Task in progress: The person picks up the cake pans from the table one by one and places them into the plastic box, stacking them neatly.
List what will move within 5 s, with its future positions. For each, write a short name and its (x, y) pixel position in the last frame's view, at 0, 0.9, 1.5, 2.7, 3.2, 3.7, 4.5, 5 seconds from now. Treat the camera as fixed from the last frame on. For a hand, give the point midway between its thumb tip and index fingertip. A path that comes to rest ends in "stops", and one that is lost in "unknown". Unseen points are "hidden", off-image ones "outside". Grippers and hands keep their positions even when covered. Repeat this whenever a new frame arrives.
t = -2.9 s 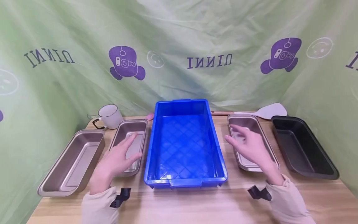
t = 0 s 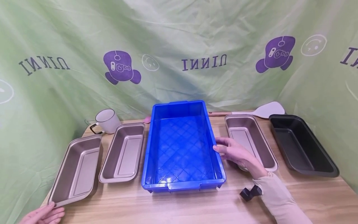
rose-gold metal loaf pan: (77, 170) (68, 162) (68, 147) (144, 114) (168, 120) (174, 125) (180, 134) (181, 134)
left hand: (53, 207) (56, 198) (61, 185) (129, 147) (150, 146) (158, 147) (166, 155) (168, 159)

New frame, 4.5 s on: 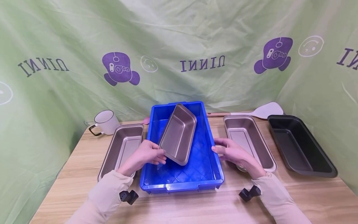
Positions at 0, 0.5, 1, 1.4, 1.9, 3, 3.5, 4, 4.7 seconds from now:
rose-gold metal loaf pan: (123, 152) (123, 152) (123, 152) (123, 152) (123, 152) (124, 154) (128, 155) (130, 155) (129, 148)
left hand: (165, 155) (167, 159) (160, 154) (138, 152) (97, 168) (102, 185) (105, 185) (108, 185) (106, 178)

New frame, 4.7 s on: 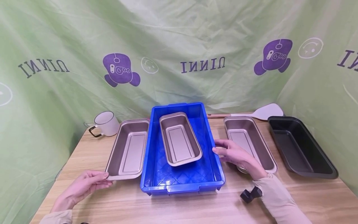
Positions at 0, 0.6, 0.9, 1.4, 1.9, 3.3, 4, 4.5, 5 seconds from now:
rose-gold metal loaf pan: (129, 149) (118, 131) (126, 125) (139, 119) (154, 122) (179, 133) (180, 137) stops
left hand: (106, 179) (103, 165) (110, 158) (123, 151) (140, 149) (169, 153) (167, 162) (155, 146) (143, 145)

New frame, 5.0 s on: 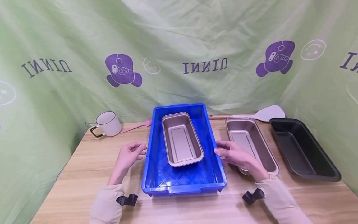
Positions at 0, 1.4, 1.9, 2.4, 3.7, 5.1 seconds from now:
rose-gold metal loaf pan: (251, 146) (251, 146) (251, 146) (251, 146) (244, 146) (241, 130)
left hand: (145, 145) (152, 150) stops
right hand: (215, 148) (220, 144) (260, 138) (274, 156) (268, 175) (261, 156)

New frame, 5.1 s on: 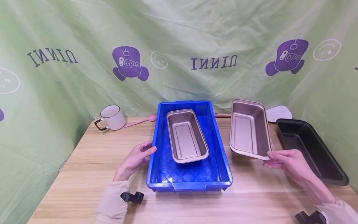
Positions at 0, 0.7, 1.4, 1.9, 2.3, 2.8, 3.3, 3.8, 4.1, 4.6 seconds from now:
rose-gold metal loaf pan: (249, 129) (239, 118) (214, 113) (196, 119) (189, 127) (186, 132) (185, 135) stops
right hand: (269, 156) (257, 144) (234, 138) (218, 139) (211, 143) (206, 147) (205, 151) (203, 146) (214, 145) (258, 144)

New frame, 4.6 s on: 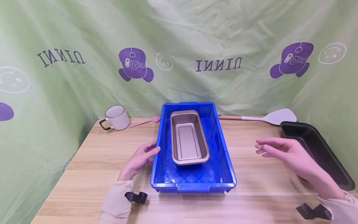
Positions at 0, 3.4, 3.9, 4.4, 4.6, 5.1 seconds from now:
black loaf pan: (315, 155) hidden (294, 149) (290, 140) (287, 134) (267, 120)

